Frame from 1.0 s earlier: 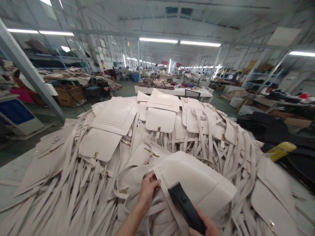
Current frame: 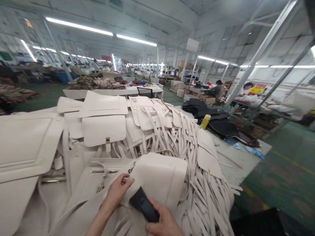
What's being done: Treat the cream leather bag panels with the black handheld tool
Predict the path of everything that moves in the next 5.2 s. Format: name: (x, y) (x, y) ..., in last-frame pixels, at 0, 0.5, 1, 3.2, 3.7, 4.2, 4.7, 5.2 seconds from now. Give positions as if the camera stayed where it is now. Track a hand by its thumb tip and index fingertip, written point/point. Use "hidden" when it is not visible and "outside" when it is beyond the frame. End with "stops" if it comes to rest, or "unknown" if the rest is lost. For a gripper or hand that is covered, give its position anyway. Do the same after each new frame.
black handheld tool: (146, 207) (149, 204) (153, 207) (155, 190) (156, 188) (167, 195) (179, 199) (203, 183)
cream leather bag panel with flap: (157, 182) (160, 183) (161, 184) (160, 217) (160, 222) (161, 221) (164, 216) (152, 201)
left hand: (133, 181)/(129, 177) (136, 188)/(133, 194) (137, 188)/(138, 192) (142, 205)/(144, 191) (145, 203)/(146, 197) (150, 186)/(146, 176) (157, 189)/(155, 173) (141, 175)/(136, 162)
right hand: (152, 231)/(145, 202) (154, 228)/(148, 198) (158, 231)/(152, 202) (157, 203)/(157, 184) (157, 201)/(157, 186) (168, 213)/(169, 188) (186, 220)/(182, 191) (202, 191)/(205, 173)

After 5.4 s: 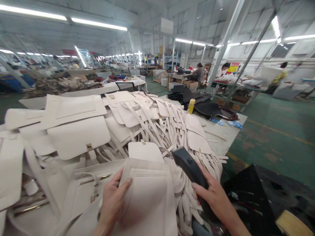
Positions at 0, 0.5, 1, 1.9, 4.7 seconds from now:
black handheld tool: (191, 170) (148, 176) (181, 180) (166, 164) (190, 174)
cream leather bag panel with flap: (145, 195) (141, 202) (141, 196) (141, 198) (166, 100)
left hand: (131, 178)/(125, 167) (131, 184)/(127, 172) (119, 188)/(114, 181) (128, 183)/(124, 178) (160, 205)/(169, 187)
right hand: (193, 183)/(194, 162) (154, 197)/(151, 171) (180, 185)/(180, 171) (165, 169)/(164, 162) (190, 180)/(188, 173)

